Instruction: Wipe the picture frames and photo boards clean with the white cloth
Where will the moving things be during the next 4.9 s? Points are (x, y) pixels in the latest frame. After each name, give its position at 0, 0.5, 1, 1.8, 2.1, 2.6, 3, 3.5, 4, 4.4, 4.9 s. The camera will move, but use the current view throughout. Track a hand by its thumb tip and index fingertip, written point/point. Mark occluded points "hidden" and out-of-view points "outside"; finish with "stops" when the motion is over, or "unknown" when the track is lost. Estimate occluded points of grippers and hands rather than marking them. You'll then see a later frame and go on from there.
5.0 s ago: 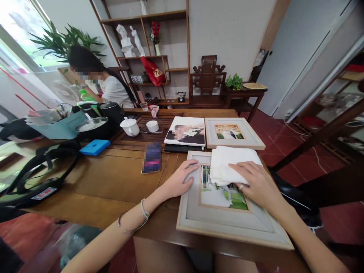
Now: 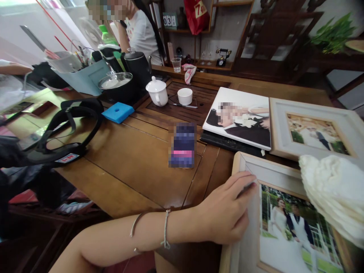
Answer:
white cloth: hidden outside outside outside outside (351, 212) outside outside outside outside outside
left hand: (248, 215)/(266, 188) (244, 206)/(272, 192) (254, 213)/(260, 199) (259, 241)/(265, 218) (252, 225)/(261, 212) (248, 222)/(257, 200) (242, 214)/(258, 203) (241, 218)/(260, 211) (241, 212)/(258, 208) (240, 213)/(257, 208) (246, 217)/(256, 199)

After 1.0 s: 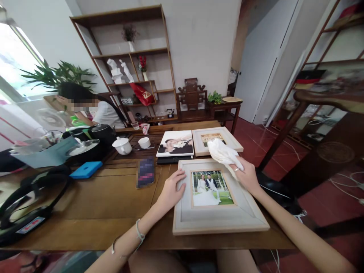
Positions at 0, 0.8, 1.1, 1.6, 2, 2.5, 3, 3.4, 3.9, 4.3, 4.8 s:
white cloth: (225, 155) (220, 164) (218, 153) (217, 164) (220, 203) (220, 164) (216, 217) (223, 162) (219, 226) (221, 165) (219, 228)
left hand: (185, 184)/(188, 177) (189, 195)/(192, 185) (187, 192)/(191, 184) (187, 193)/(189, 180) (183, 191)/(190, 181) (183, 192)/(191, 184) (183, 190)/(191, 184) (183, 191)/(190, 184) (186, 191)/(189, 180) stops
right hand: (230, 164)/(227, 158) (227, 174)/(223, 169) (228, 166)/(222, 158) (224, 175)/(217, 164) (235, 220)/(221, 204) (223, 177)/(216, 163) (237, 238)/(212, 211) (225, 174)/(216, 161) (248, 251)/(216, 226) (227, 178)/(216, 165) (250, 248)/(217, 228)

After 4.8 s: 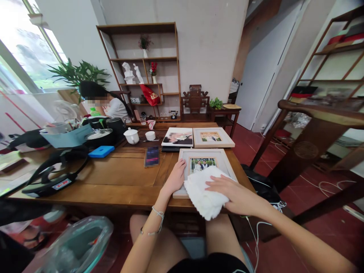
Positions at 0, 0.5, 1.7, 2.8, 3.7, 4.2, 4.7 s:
white cloth: (208, 191) (214, 157) (206, 189) (211, 158) (224, 159) (219, 158) (212, 188)
right hand: (228, 203)/(206, 191) (213, 166)/(209, 157) (216, 205)/(195, 192) (214, 167)/(202, 157) (228, 169)/(215, 161) (222, 168)/(209, 158) (219, 202)/(202, 188)

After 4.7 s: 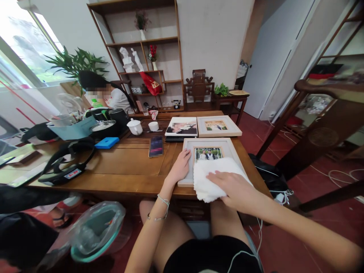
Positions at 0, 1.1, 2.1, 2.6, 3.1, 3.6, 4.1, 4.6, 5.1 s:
white cloth: (217, 177) (217, 149) (218, 149) (211, 173) (211, 166) (204, 142) (193, 136) (194, 141) (224, 139)
right hand: (225, 192)/(208, 178) (220, 160)/(210, 149) (211, 159)/(205, 148) (212, 186)/(198, 173) (218, 181)/(199, 170) (203, 148)/(199, 146) (200, 144)/(189, 136) (198, 152)/(188, 144) (227, 146)/(217, 144)

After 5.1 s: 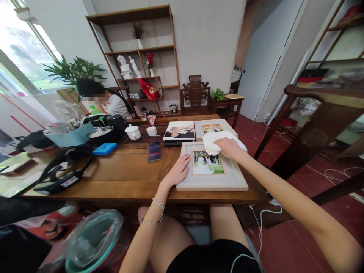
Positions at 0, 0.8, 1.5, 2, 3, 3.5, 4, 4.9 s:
white cloth: (221, 142) (219, 151) (216, 175) (220, 152) (219, 149) (220, 152) (219, 170) (218, 170)
right hand: (223, 148)/(214, 146) (224, 160)/(211, 150) (225, 187)/(208, 176) (216, 164)/(210, 153) (217, 160)/(208, 149) (225, 163)/(210, 151) (224, 182)/(207, 172) (223, 183)/(207, 172)

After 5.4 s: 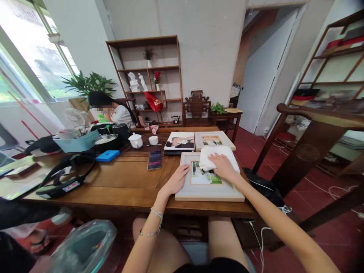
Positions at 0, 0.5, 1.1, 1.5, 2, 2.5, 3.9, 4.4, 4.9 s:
white cloth: (218, 159) (218, 168) (215, 182) (218, 165) (216, 179) (219, 158) (208, 166) (207, 184) (201, 181)
right hand: (217, 168)/(208, 157) (223, 180)/(209, 170) (218, 194)/(205, 183) (218, 176)/(208, 164) (218, 186)/(205, 176) (221, 168)/(210, 157) (213, 177)/(201, 165) (213, 198)/(197, 186) (197, 197)/(190, 185)

